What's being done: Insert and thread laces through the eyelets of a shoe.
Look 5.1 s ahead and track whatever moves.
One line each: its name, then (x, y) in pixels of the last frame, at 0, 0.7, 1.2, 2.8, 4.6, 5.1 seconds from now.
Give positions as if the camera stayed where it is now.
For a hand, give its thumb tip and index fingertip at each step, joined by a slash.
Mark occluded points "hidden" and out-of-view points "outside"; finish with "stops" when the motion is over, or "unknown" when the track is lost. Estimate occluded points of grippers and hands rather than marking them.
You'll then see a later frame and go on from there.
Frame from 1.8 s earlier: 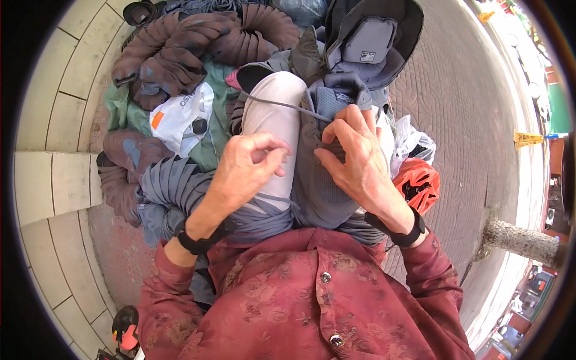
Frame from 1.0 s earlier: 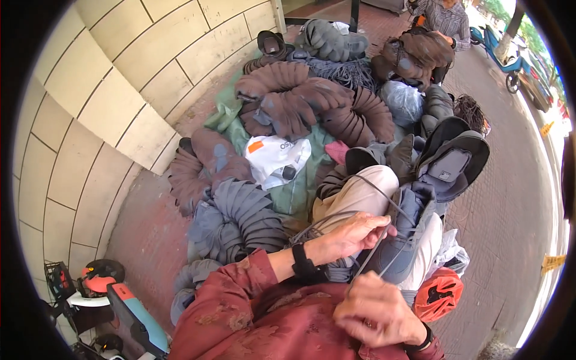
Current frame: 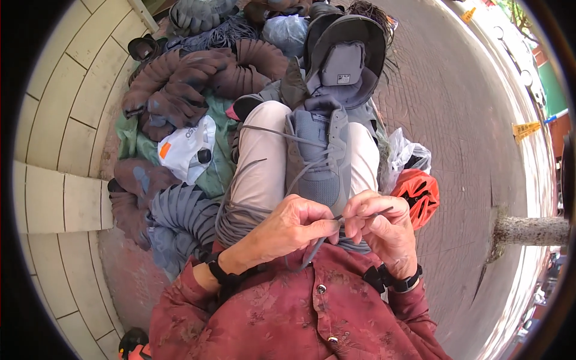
grey shoe upper: (319, 157) (319, 169) (316, 175) (314, 167) (302, 166) (302, 166)
grey shoelace: (337, 219) (323, 155) (315, 157) (260, 153) (253, 152) (281, 148)
left hand: (335, 221)/(333, 235) (312, 157)/(309, 154) (311, 161)/(313, 160) (136, 139)/(135, 138) (243, 174)/(244, 169) (228, 188)/(228, 186)
right hand: (375, 217)/(359, 207) (337, 163)/(339, 158) (326, 168)/(325, 163) (327, 157)/(321, 150) (263, 154)/(258, 156) (330, 135)/(331, 131)

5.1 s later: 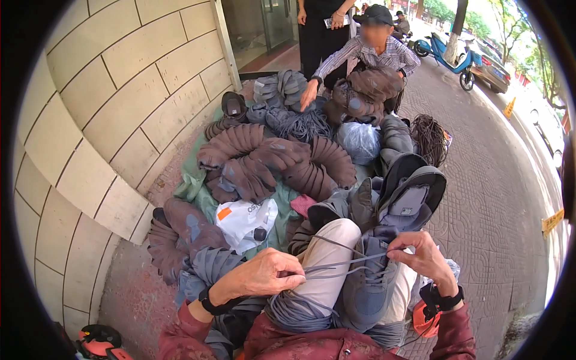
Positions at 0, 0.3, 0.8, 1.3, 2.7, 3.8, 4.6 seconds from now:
grey shoelace: (351, 261) (350, 271) (353, 273) (362, 270) (353, 271) (376, 257) (374, 263)
left hand: (303, 281)/(300, 278) (315, 286)/(322, 270) (347, 283)/(346, 283) (353, 268)/(349, 271) (354, 269)/(349, 272) (359, 277)/(354, 281) (354, 266)/(352, 263)
right hand: (389, 257)/(389, 254) (375, 274)/(375, 271) (362, 280)/(362, 275) (371, 281)/(376, 276) (367, 264)/(366, 260) (431, 216)/(424, 216) (434, 212)/(429, 215)

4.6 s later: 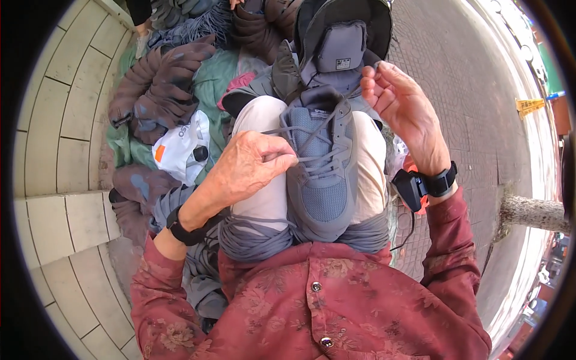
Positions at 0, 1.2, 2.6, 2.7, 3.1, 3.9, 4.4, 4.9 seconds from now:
grey shoe upper: (321, 166) (323, 164) (319, 178) (324, 179) (329, 172) (321, 165) (321, 167) (317, 176)
grey shoelace: (317, 148) (321, 147) (340, 124) (338, 120) (353, 152) (322, 156) (322, 160) (310, 163)
left hand: (289, 161)/(288, 157) (280, 150)/(279, 144) (310, 151)/(313, 139) (315, 147)/(320, 134) (327, 174)/(319, 166) (41, 215)/(50, 220) (40, 234)/(35, 205) (219, 162)/(229, 157)
right hand: (388, 63)/(380, 67) (475, 79)/(473, 77) (485, 99)/(481, 94) (483, 99)/(480, 94) (452, 104)/(451, 103) (361, 127)/(359, 123) (348, 140)/(343, 137) (344, 135)/(343, 122)

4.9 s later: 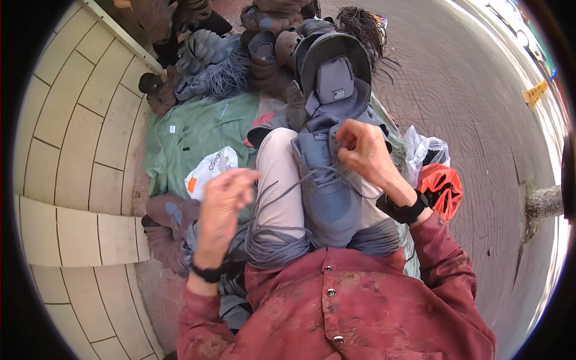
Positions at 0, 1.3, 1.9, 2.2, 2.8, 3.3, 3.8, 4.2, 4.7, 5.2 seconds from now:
grey shoe upper: (326, 187) (330, 197) (332, 191) (334, 194) (332, 196) (334, 194) (326, 195) (338, 186) (336, 184) (333, 177)
grey shoelace: (320, 176) (304, 167) (314, 177) (310, 170) (308, 170) (309, 170) (312, 164) (342, 157) (346, 152) (376, 154)
left hand: (245, 174)/(253, 172) (303, 166)/(297, 170) (304, 165)/(305, 170) (305, 168)/(298, 171) (305, 169)/(302, 171) (303, 169)/(303, 175) (308, 167)/(305, 170) (325, 174)/(318, 173) (325, 177)/(316, 176) (196, 222)/(199, 223)
right hand: (344, 150)/(343, 140) (318, 165)/(312, 159) (318, 167)/(313, 159) (315, 168)/(310, 160) (316, 171)/(312, 162) (315, 169)/(311, 161) (325, 157)/(322, 154) (392, 88)/(387, 91) (395, 86)/(387, 90) (399, 93)/(395, 99)

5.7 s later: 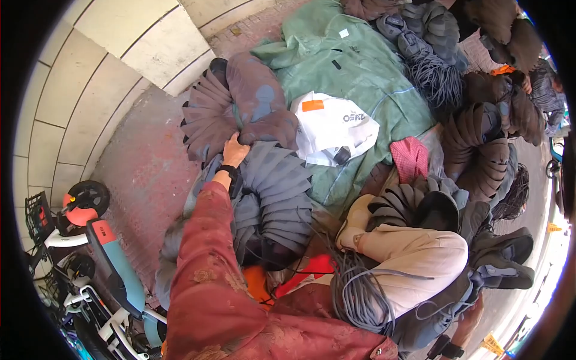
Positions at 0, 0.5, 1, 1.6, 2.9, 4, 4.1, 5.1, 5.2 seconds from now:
grey shoelace: (441, 306) (431, 308) (423, 297) (426, 286) (443, 305) (448, 311) (448, 310) (450, 309) (446, 306)
stack of brown shoe uppers: (239, 106) (241, 110) (260, 103) (425, 112) (549, 141) hidden hidden hidden hidden
left hand: (246, 147)/(236, 133) (242, 147)/(243, 130) (255, 139)/(249, 134) (373, 131)/(351, 122) (430, 310)/(443, 303) (439, 302)/(444, 301) (439, 302)/(445, 302) (454, 297)/(456, 294) (457, 297)/(458, 292)
right hand: (475, 301)/(475, 289) (473, 288)/(469, 296) (468, 287)/(465, 288) (469, 279)/(467, 280) (472, 308)/(472, 303) (477, 296)/(480, 297) (486, 294)/(488, 295) (453, 312)/(459, 312) (442, 321)/(453, 319)

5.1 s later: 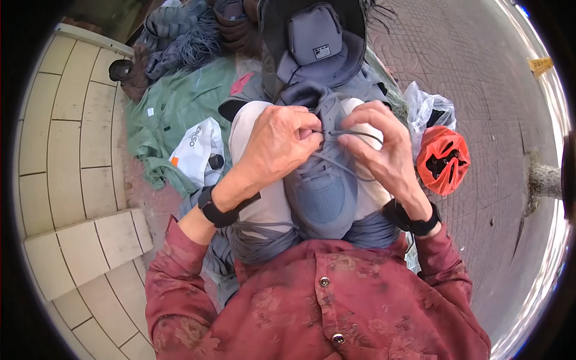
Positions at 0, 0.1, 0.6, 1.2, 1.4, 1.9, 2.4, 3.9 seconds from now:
grey shoe upper: (320, 166) (320, 170) (315, 164) (308, 158) (304, 158) (319, 158) (321, 159) (323, 164)
grey shoelace: (333, 144) (319, 152) (305, 145) (306, 138) (303, 137) (332, 128) (353, 129) (322, 153)
left hand: (314, 135)/(314, 128) (311, 133)/(310, 127) (270, 123)/(270, 118) (156, 160)/(156, 160) (124, 158)/(126, 155) (278, 101)/(281, 92) (290, 114)/(299, 110) (306, 110)/(313, 98)
right hand: (342, 141)/(350, 129) (329, 169)/(337, 151) (328, 138)/(331, 128) (331, 136)/(326, 129) (310, 122)/(300, 110) (441, 54)/(413, 34) (485, 98)/(477, 84) (349, 143)/(347, 132)

